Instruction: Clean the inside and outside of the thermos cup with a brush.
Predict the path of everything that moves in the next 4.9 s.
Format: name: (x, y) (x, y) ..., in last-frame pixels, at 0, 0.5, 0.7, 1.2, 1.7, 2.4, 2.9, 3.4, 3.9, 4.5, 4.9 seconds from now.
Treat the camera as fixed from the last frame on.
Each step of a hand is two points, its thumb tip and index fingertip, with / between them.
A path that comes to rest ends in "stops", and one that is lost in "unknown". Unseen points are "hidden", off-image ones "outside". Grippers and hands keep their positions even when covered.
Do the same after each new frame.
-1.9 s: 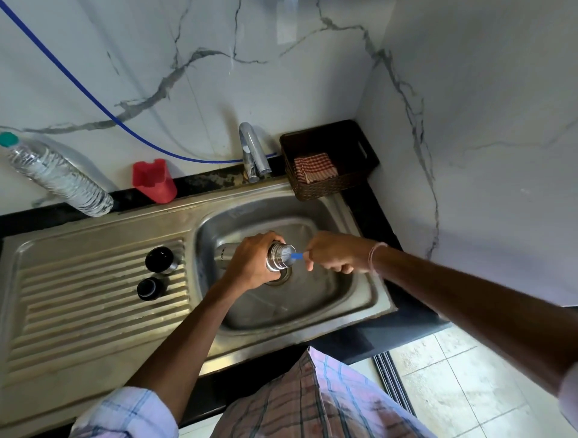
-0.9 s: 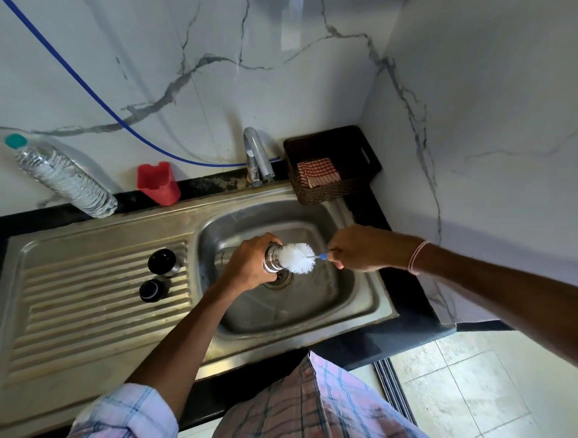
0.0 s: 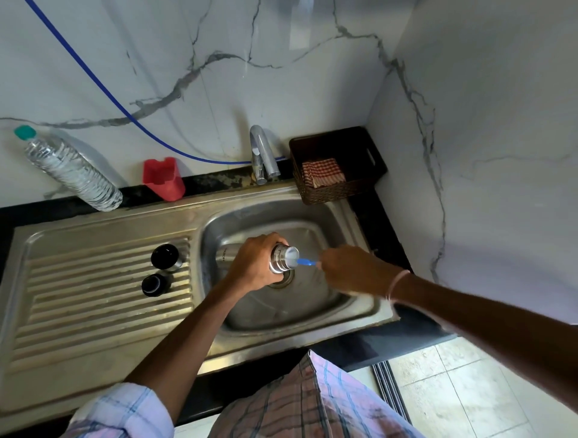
stainless steel thermos bottle: (256, 256) (258, 259) (259, 259) (259, 251) (250, 253) (243, 252) (245, 261) (261, 253) (258, 255) (249, 258) (244, 251)
blue and white bottle brush: (300, 262) (304, 264) (304, 254) (306, 247) (307, 244) (313, 248) (309, 254) (304, 251) (295, 255) (294, 256) (302, 259)
left hand: (286, 274)/(283, 246) (290, 276)/(287, 250) (288, 273)/(286, 245) (285, 267)/(285, 238) (279, 270)/(278, 237) (274, 270)/(270, 238) (275, 277)/(272, 246) (284, 268)/(284, 239) (284, 271)/(283, 243) (276, 275)/(277, 246) (273, 271)/(276, 243)
right hand: (329, 262)/(331, 269) (326, 260)/(327, 265) (328, 254)/(336, 255) (343, 242)/(347, 242) (352, 245)/(360, 243) (355, 253)/(358, 248) (359, 259)/(359, 253) (345, 254)/(349, 259) (320, 263)/(322, 266) (332, 265)/(332, 265) (334, 256)/(342, 260)

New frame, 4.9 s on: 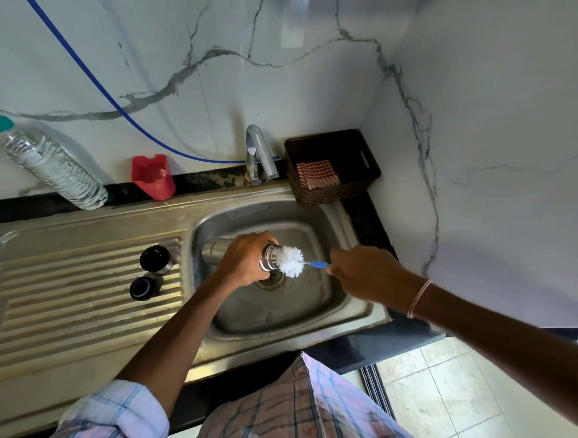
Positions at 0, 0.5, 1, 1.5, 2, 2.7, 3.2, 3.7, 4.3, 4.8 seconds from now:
stainless steel thermos bottle: (239, 254) (230, 255) (232, 252) (230, 252) (230, 252) (238, 251) (241, 249) (237, 251) (235, 243) (181, 230)
blue and white bottle brush: (301, 263) (304, 259) (309, 255) (310, 264) (314, 256) (319, 255) (328, 248) (349, 234) (303, 245) (252, 238)
left hand: (269, 274)/(273, 246) (261, 274)/(261, 245) (260, 272)/(262, 242) (261, 272)/(261, 243) (261, 271)/(262, 242) (267, 271)/(269, 241) (268, 271)/(272, 240) (262, 269)/(262, 235) (255, 238)/(240, 215) (199, 213)/(171, 201)
right hand: (333, 261)/(341, 264) (338, 262)/(347, 270) (348, 255)/(358, 265) (345, 268)/(353, 285) (356, 265)/(364, 270) (348, 258)/(367, 272) (373, 249)/(366, 240) (391, 235)/(387, 222) (336, 272)/(329, 268) (275, 266)/(267, 269)

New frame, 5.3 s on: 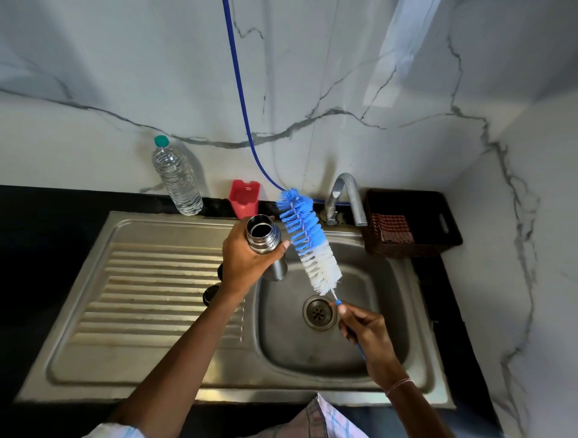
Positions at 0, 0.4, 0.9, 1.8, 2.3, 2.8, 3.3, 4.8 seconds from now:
stainless steel thermos bottle: (268, 250) (266, 266) (242, 257) (243, 259) (238, 262) (249, 286) (229, 279) (240, 286)
blue and white bottle brush: (323, 274) (320, 267) (268, 195) (261, 174) (271, 171) (266, 177) (244, 177) (287, 196)
left hand: (288, 243)/(267, 224) (284, 254)/(260, 240) (259, 242)/(234, 230) (260, 248)/(236, 236) (250, 243)/(224, 232) (219, 231)/(238, 252) (219, 229)/(220, 236) (235, 237)/(230, 240)
right hand: (341, 307)/(332, 306) (343, 298)/(334, 295) (309, 208)/(302, 198) (296, 153)/(289, 157) (314, 161)/(312, 162) (299, 162)/(292, 162) (254, 149)/(248, 148) (327, 209)/(325, 205)

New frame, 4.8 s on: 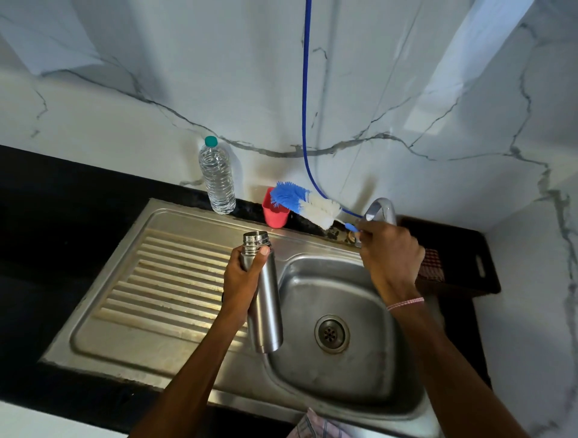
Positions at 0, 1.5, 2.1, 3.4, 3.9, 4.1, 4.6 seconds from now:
stainless steel thermos bottle: (263, 294) (318, 327) (327, 319) (321, 319) (322, 321) (325, 326) (321, 317)
blue and white bottle brush: (323, 213) (402, 334) (413, 328) (387, 320) (406, 337) (388, 324) (377, 308)
left hand: (267, 246)/(260, 247) (335, 277)/(341, 293) (359, 291)/(341, 296) (346, 329)/(325, 291) (342, 320)/(325, 291) (351, 333)/(333, 299) (342, 331)/(333, 293)
right hand: (362, 233)/(361, 228) (432, 368)/(426, 361) (441, 369)/(440, 359) (413, 359)/(414, 355) (432, 374)/(434, 365) (413, 359)/(416, 351) (398, 341)/(400, 338)

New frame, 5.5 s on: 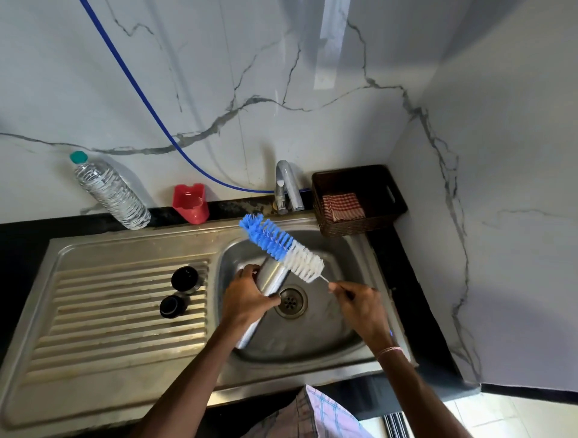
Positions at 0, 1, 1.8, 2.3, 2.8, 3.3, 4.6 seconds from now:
stainless steel thermos bottle: (261, 294) (259, 299) (249, 292) (259, 294) (243, 288) (242, 282) (252, 275)
blue and white bottle brush: (306, 265) (328, 267) (317, 260) (309, 261) (299, 260) (297, 260) (314, 287)
left hand: (281, 299)/(260, 274) (268, 278)/(272, 286) (259, 258)/(292, 271) (255, 263)/(283, 275) (232, 268)/(262, 277) (232, 257)/(256, 271) (244, 259)/(263, 273)
right hand: (331, 287)/(333, 289) (354, 284)/(350, 278) (336, 274)/(326, 277) (332, 277)/(326, 281) (326, 278)/(323, 276) (326, 279)/(324, 272) (349, 298)/(343, 296)

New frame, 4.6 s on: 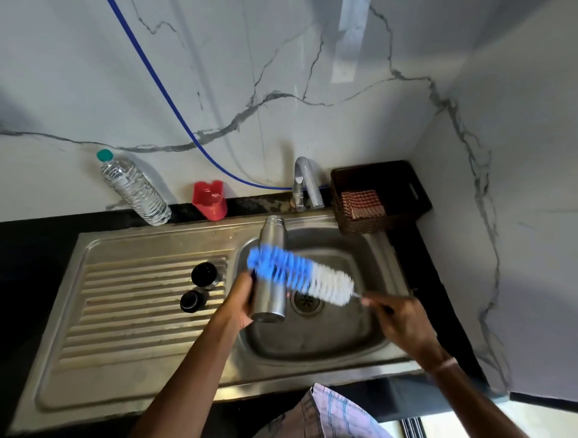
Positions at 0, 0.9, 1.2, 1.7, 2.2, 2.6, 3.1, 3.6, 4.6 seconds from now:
stainless steel thermos bottle: (270, 273) (267, 263) (280, 268) (286, 267) (283, 272) (272, 267) (270, 257) (272, 255) (265, 257)
blue and white bottle brush: (333, 286) (336, 309) (335, 237) (335, 236) (335, 243) (331, 282) (332, 286) (337, 286) (333, 295)
left hand: (262, 256)/(281, 270) (259, 256)/(279, 271) (269, 250)/(293, 268) (269, 256)/(295, 266) (276, 253)/(294, 270) (262, 252)/(282, 268) (264, 243)/(280, 264) (260, 243)/(282, 262) (257, 248)/(279, 263)
right hand: (370, 298)/(363, 296) (373, 318)/(368, 313) (366, 253)/(366, 248) (367, 251)/(365, 248) (365, 260)/(363, 256) (368, 297)/(363, 292) (367, 298)/(362, 293) (372, 294)/(366, 291) (369, 309)/(363, 301)

